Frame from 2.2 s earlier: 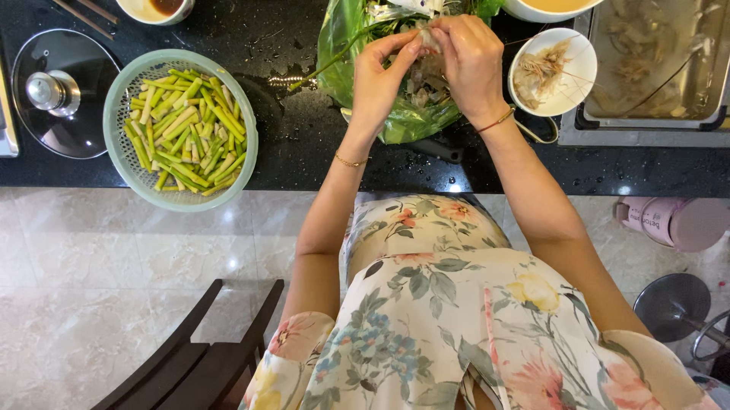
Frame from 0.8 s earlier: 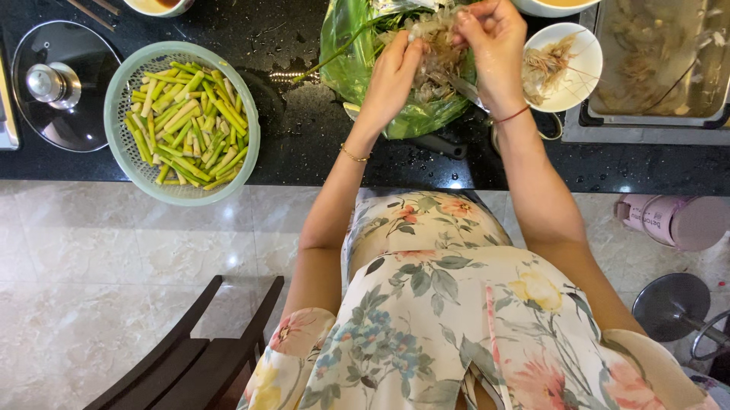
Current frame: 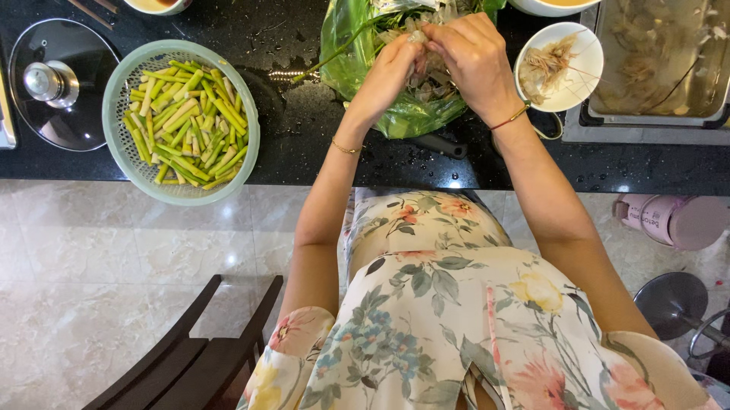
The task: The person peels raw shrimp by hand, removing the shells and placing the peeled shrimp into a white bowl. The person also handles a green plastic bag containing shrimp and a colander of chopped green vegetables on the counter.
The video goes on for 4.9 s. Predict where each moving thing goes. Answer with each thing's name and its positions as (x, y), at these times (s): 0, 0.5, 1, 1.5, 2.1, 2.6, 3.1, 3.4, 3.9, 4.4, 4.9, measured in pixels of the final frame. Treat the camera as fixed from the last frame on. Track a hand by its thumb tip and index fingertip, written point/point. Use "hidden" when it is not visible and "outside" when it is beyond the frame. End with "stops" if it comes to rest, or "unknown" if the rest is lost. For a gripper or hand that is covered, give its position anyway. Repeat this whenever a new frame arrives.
raw shrimp: (417, 38) (429, 40) (425, 43) (435, 42) (424, 39) (429, 42) (436, 43) (431, 40) (434, 45) (435, 34) (436, 34)
left hand: (414, 44)/(419, 61) (421, 50)/(424, 64) (422, 50)/(424, 67) (427, 54)/(425, 60) (421, 33)/(426, 41) (424, 38)/(430, 44) (425, 39)/(431, 39) (420, 35)/(425, 34) (428, 36)/(429, 40) (422, 29)/(430, 41) (423, 31)/(434, 51)
right hand: (434, 45)/(433, 33) (445, 30)/(448, 31) (438, 41)/(438, 36) (455, 18)/(457, 20) (449, 30)/(450, 20) (443, 47)/(443, 42) (450, 32)/(450, 22) (445, 45)/(455, 33) (449, 42)/(452, 39) (447, 36)/(454, 26) (452, 34)/(454, 30)

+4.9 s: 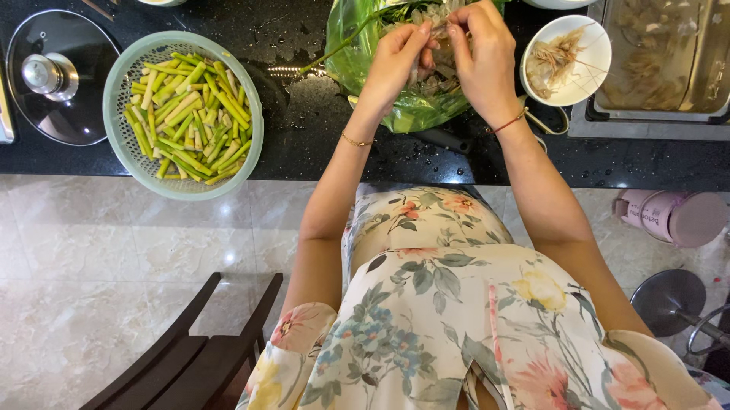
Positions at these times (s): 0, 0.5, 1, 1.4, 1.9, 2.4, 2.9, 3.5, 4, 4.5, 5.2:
raw shrimp: (437, 30) (436, 27) (437, 22) (442, 27) (436, 29) (436, 22) (440, 17) (434, 24) (436, 32) (402, 37) (447, 11)
left hand: (424, 27)/(434, 47) (428, 27)/(430, 28) (427, 25)/(432, 30) (429, 25)/(436, 45) (431, 36)/(434, 21) (425, 30)/(433, 11) (430, 33)/(434, 10) (423, 25)/(427, 25) (423, 26)/(432, 35) (384, 9)/(402, 2) (435, 35)/(430, 5)
right hand: (453, 30)/(455, 26) (446, 26)/(456, 23) (447, 26)/(456, 28) (456, 16)/(459, 30) (449, 27)/(456, 23) (444, 34)/(455, 25) (456, 17)/(459, 14) (446, 37)/(451, 26) (461, 28)/(468, 30) (477, 39)/(480, 26) (438, 18)/(442, 17)

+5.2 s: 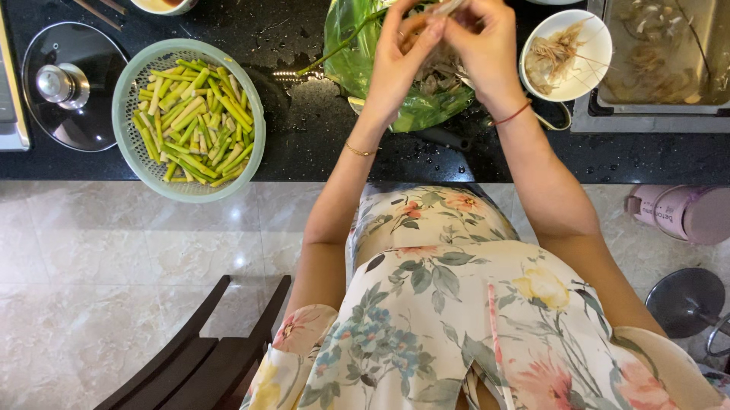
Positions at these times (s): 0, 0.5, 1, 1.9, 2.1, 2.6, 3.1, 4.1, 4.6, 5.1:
raw shrimp: (445, 9) (480, 12) (512, 15) (458, 15) (453, 17) (443, 11) (440, 16) (513, 39) (490, 23) (483, 14)
left hand: (434, 33)/(428, 4) (429, 50)/(432, 46) (404, 45)/outside (448, 33)/outside (449, 36)/(445, 9) (432, 32)/(437, 15) (426, 33)/(425, 18) (494, 49)/(494, 34) (469, 42)/(466, 24) (464, 42)/(459, 30)
right hand: (437, 17)/(440, 15) outside outside (476, 3)/outside (461, 11)/(461, 13) (456, 28)/(463, 16) (463, 24)/(469, 26) (511, 56)/(512, 54) (527, 55)/(533, 58) (536, 53)/(542, 57)

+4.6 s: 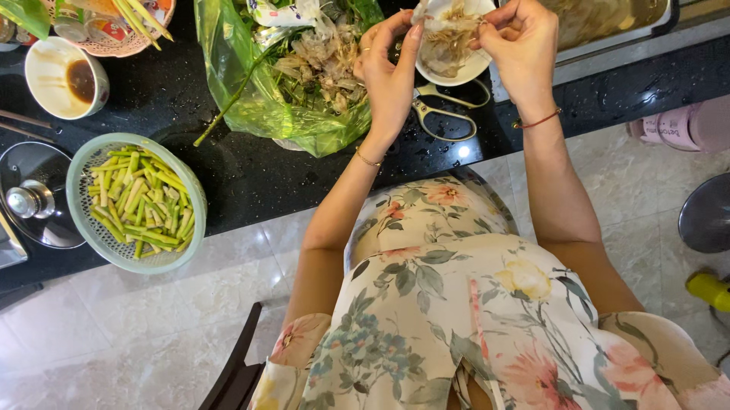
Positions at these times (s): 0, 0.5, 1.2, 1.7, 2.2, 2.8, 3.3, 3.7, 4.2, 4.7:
raw shrimp: (424, 14) (417, 5) (431, 8) (414, 2) (404, 4) (380, 16) (404, 39) (422, 57) stops
left hand: (416, 33)/(409, 16) (415, 32)/(409, 20) (421, 26)/(421, 12) (411, 24)/(412, 8) (402, 23)/(404, 7) (374, 33)/(373, 17) (434, 70)/(430, 53) (481, 87)/(482, 66) (534, 102)/(531, 75) (529, 60)/(545, 31)
right hand: (484, 23)/(490, 24) (495, 16)/(502, 18) (445, 47)/(452, 19) (451, 38)/(455, 24) (465, 19)/(469, 17) (461, 28)/(467, 1) (489, 16)/(494, 0) (548, 22)/(550, 1) unknown

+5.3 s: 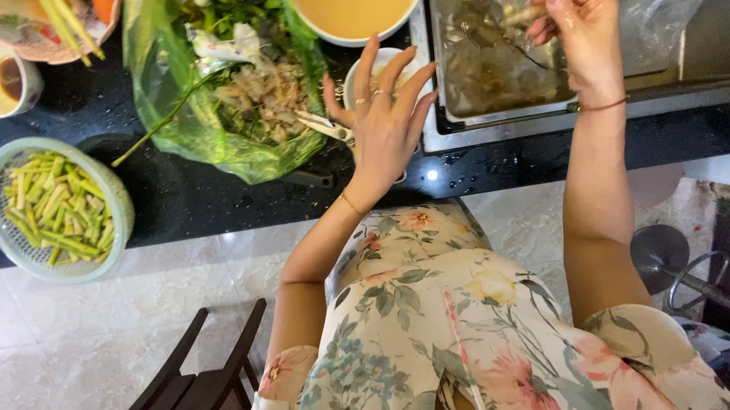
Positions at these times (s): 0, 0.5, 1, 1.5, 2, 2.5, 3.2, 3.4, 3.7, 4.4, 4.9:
raw shrimp: (526, 16) (322, 71) (316, 69) (309, 68) (311, 66) (319, 60) (287, 71) (287, 73) (290, 75) (281, 72) (290, 68)
yellow-handled kitchen scissors: (348, 137) (348, 137) (348, 137) (348, 137) (348, 137) (348, 137) (348, 137) (367, 155) (393, 159) (415, 161) (415, 161)
green plastic bag of scraps: (226, 87) (226, 87) (226, 87) (226, 87) (226, 87) (226, 87) (226, 87) (226, 87) (226, 87) (286, 116) (256, 125)
left hand: (434, 93)/(430, 68) (321, 91)/(310, 76) (303, 80)/(295, 68) (274, 73)/(273, 74) (287, 71)/(290, 58) (286, 77)/(283, 61) (293, 76)/(288, 67) (290, 80)/(287, 73) (294, 82)/(289, 75) (283, 81)/(283, 75) (288, 83)/(286, 76)
right hand: (548, 3)/(537, 10) (342, 61)/(330, 58) (325, 57)/(327, 54) (329, 51)/(327, 54) (330, 57)/(331, 60) (349, 45)/(348, 47) (364, 108)/(362, 87) (389, 145)/(384, 117) (411, 150)/(416, 136) (382, 114)/(391, 107) (384, 78)/(391, 78)

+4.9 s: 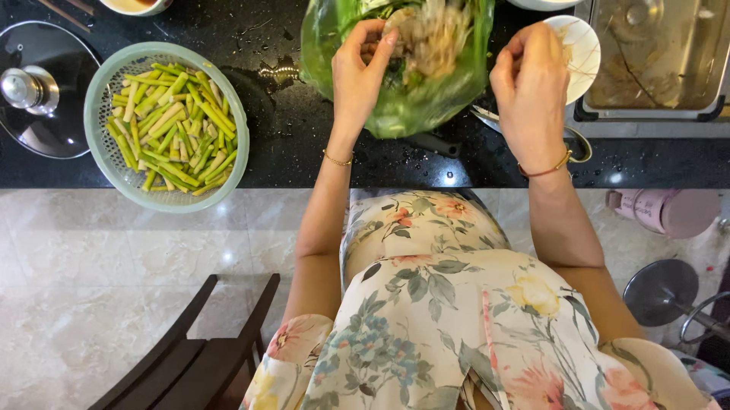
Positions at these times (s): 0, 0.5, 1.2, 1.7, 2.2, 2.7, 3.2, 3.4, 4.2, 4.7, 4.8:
raw shrimp: (398, 22) (393, 17) (396, 18) (410, 28) (415, 26) (419, 24) (416, 26) (427, 28) (437, 42) (434, 37) (434, 33)
left hand: (392, 35)/(388, 30) (390, 33)/(387, 25) (390, 31)/(385, 19) (407, 41)/(414, 27) (410, 37)/(411, 26) (411, 37)/(413, 24) (422, 36)/(422, 25) (424, 39)/(422, 28) (427, 51)/(426, 35) (428, 44)/(415, 28) (431, 52)/(419, 38)
right hand: (504, 52)/(512, 53) (485, 38)/(501, 10) (514, 23)/(530, 5) (426, 34)/(428, 24) (431, 27)/(436, 27) (437, 26)/(437, 17) (440, 31)/(439, 25) (445, 22)/(446, 24) (445, 24)/(442, 24) (444, 28)/(442, 20) (445, 27)/(448, 22)

